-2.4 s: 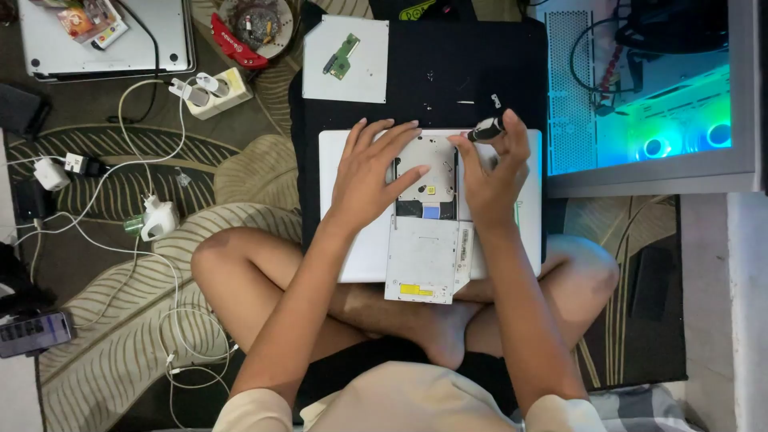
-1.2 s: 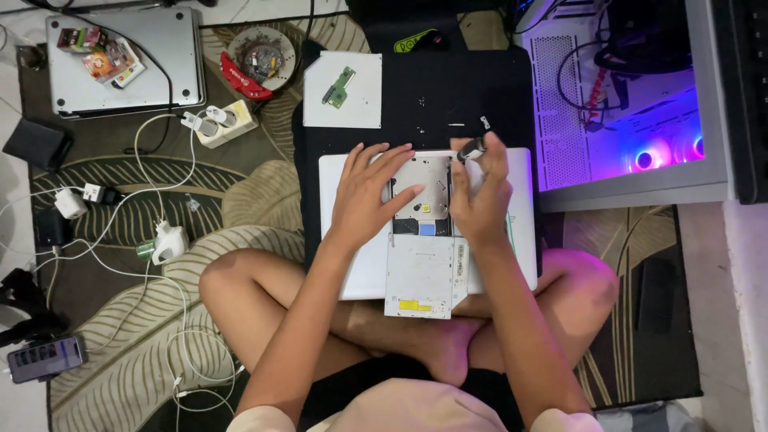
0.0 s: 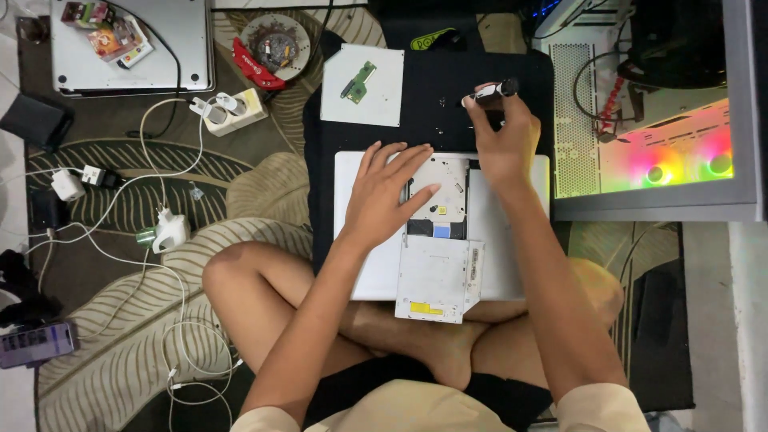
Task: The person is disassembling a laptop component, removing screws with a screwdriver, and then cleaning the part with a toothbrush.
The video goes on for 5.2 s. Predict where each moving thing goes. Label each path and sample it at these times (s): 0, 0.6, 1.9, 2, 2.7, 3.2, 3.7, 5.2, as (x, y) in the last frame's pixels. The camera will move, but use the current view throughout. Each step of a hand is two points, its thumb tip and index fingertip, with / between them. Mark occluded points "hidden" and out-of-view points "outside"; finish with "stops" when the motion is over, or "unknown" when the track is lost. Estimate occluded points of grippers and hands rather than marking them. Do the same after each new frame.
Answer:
black and white screwdriver: (491, 92) (501, 108) (486, 173) (489, 173) (483, 173) (498, 149) (476, 145) (473, 150)
left hand: (438, 187)/(433, 151) (432, 179)/(426, 150) (426, 181)/(422, 178) (425, 181)/(422, 178) (426, 179)/(422, 177) (439, 192)/(429, 155) (440, 192)/(430, 153) (437, 194)/(420, 156)
right hand: (466, 98)/(476, 93) (474, 121)/(538, 81) (474, 187)/(547, 160) (477, 186)/(549, 160) (474, 185)/(543, 159) (481, 160)/(536, 129) (462, 161)/(501, 129) (453, 163)/(496, 134)

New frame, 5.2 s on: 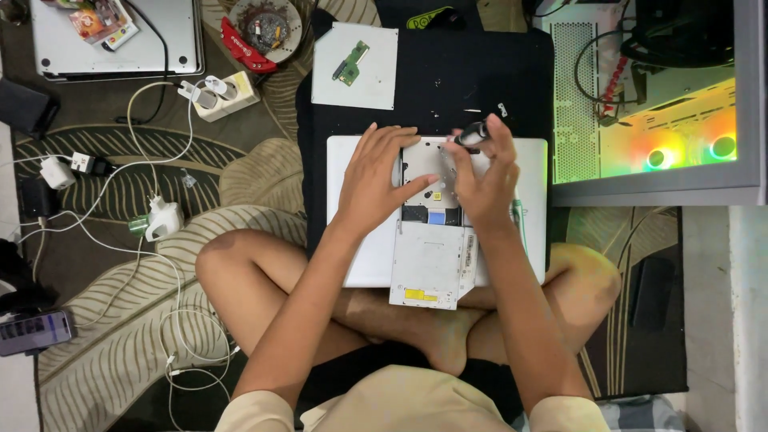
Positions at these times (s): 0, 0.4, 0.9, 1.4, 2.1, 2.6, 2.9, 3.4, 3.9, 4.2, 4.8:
black and white screwdriver: (473, 133) (473, 133) (476, 134) (473, 136) (473, 135) (477, 134) (496, 109) (488, 78) (482, 75) (486, 79) (474, 137)
left hand: (435, 179)/(418, 140) (437, 177)/(419, 139) (428, 164)/(420, 139) (426, 163)/(420, 138) (427, 163)/(420, 138) (426, 164)/(419, 139) (420, 158)/(417, 137) stops
right hand: (452, 147)/(496, 117) (461, 147)/(495, 114) (455, 148)/(501, 116) (453, 148)/(495, 120) (458, 149)/(494, 113) (462, 144)/(509, 114) (468, 113)/(491, 92) (471, 85)/(482, 74) (464, 84)/(478, 71) (466, 89)/(480, 73) (456, 139)/(466, 128)

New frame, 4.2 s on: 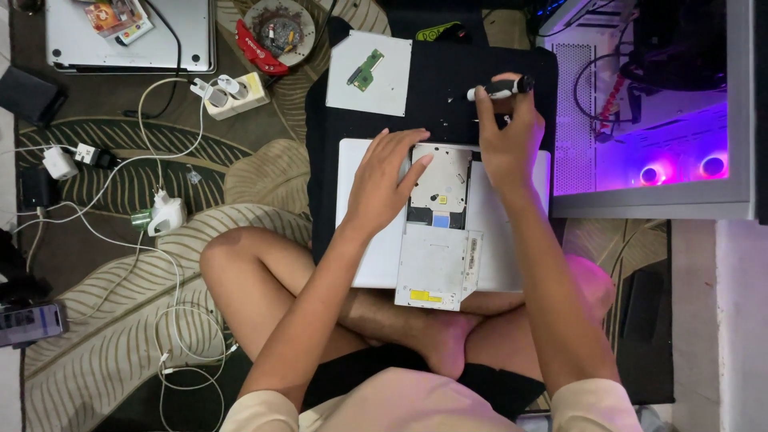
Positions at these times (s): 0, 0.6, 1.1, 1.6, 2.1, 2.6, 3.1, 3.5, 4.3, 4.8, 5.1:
black and white screwdriver: (498, 89) (488, 142) (518, 167) (577, 288) (580, 303) (583, 310) (585, 311) (584, 310) (544, 360) (543, 367) (558, 367)
left hand: (429, 159)/(426, 135) (429, 161)/(430, 146) (412, 147)/(414, 142) (393, 199)/(394, 192) (393, 201)/(398, 191) (392, 205)/(389, 197) (380, 201)/(385, 195) (375, 229)/(384, 226) (454, 318)/(466, 315) (454, 317)/(470, 316) (459, 315)/(479, 310)
right hand: (479, 97)/(493, 82) (470, 143)/(480, 133) (499, 167)/(509, 156) (565, 290)/(578, 278) (568, 304)/(576, 292) (569, 310)/(578, 297) (574, 310)/(584, 297) (568, 310)/(595, 301) (518, 348)/(597, 369) (513, 351)/(589, 382) (520, 357)/(603, 386)

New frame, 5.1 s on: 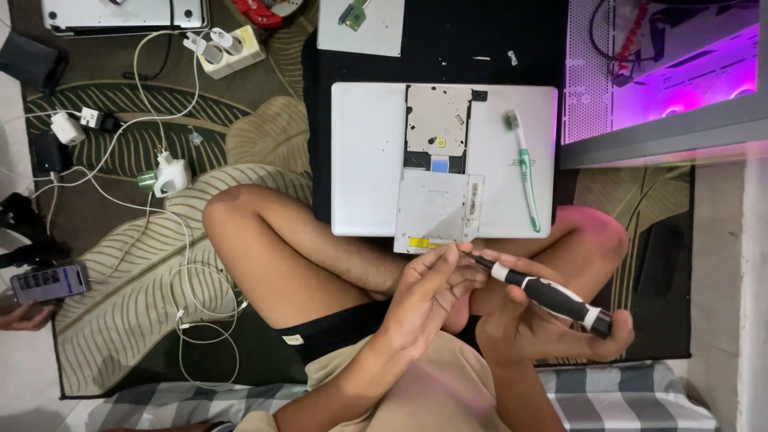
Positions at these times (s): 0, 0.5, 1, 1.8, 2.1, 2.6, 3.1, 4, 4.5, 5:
black and white screwdriver: (546, 295) (562, 301) (555, 301) (543, 306) (548, 306) (560, 299) (564, 303) (538, 312) (536, 306) (537, 301)
right hand: (508, 289)/(591, 310) (527, 294)/(628, 323) (522, 295)/(617, 322) (597, 341)/(503, 267) (518, 303)/(601, 332) (532, 296)/(622, 317) (554, 309)/(614, 309) (505, 313)/(591, 339) (601, 341)/(498, 273) (591, 324)/(496, 271)

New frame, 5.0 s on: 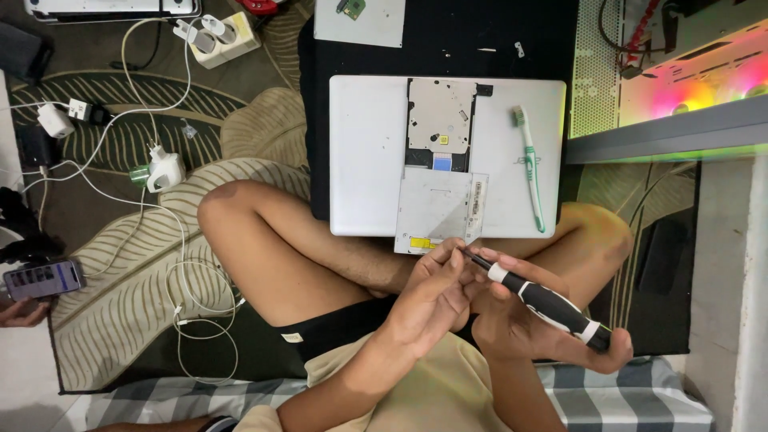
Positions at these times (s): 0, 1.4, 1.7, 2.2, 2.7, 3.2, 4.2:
black and white screwdriver: (545, 302) (521, 118) (509, 123) (474, 124) (451, 128) (448, 141) (440, 137)
left hand: (457, 258)/(467, 252) (424, 133)/(416, 76) (422, 133)/(420, 80) (422, 135)/(420, 81) (368, 88)/(400, 64) (419, 126)/(421, 81) (428, 131)/(420, 74)
right hand: (600, 328)/(502, 271) (496, 127)/(568, 102) (479, 132)/(547, 107) (454, 140)/(504, 109) (443, 144)/(463, 108) (434, 149)/(449, 133) (423, 146)/(451, 132)

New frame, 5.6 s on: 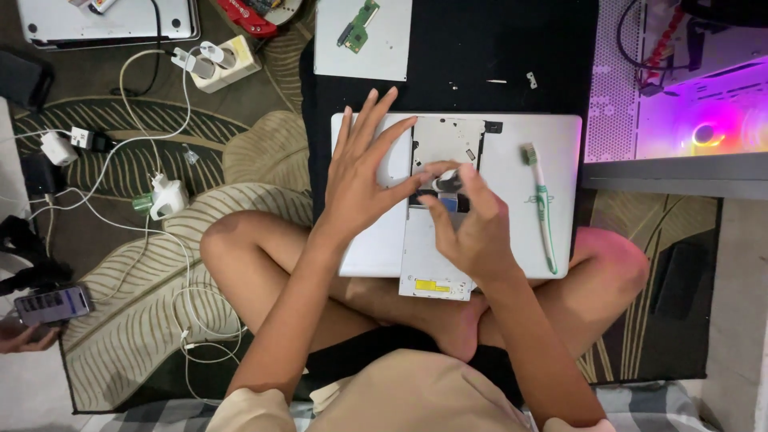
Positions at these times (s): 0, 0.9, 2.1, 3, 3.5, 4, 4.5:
black and white screwdriver: (449, 181) (445, 185) (546, 197) (564, 275) (567, 357) (503, 344) (438, 262)
left hand: (430, 176)/(418, 119) (427, 177)/(417, 123) (383, 144)/(380, 144) (393, 192)/(386, 194) (340, 252)/(342, 248) (316, 362)/(339, 324) (360, 392)/(383, 377)
right hand: (421, 197)/(467, 157) (430, 192)/(452, 176) (512, 193)/(527, 191) (532, 264)/(547, 258) (545, 358)/(557, 343) (487, 350)/(491, 333) (449, 273)/(434, 250)

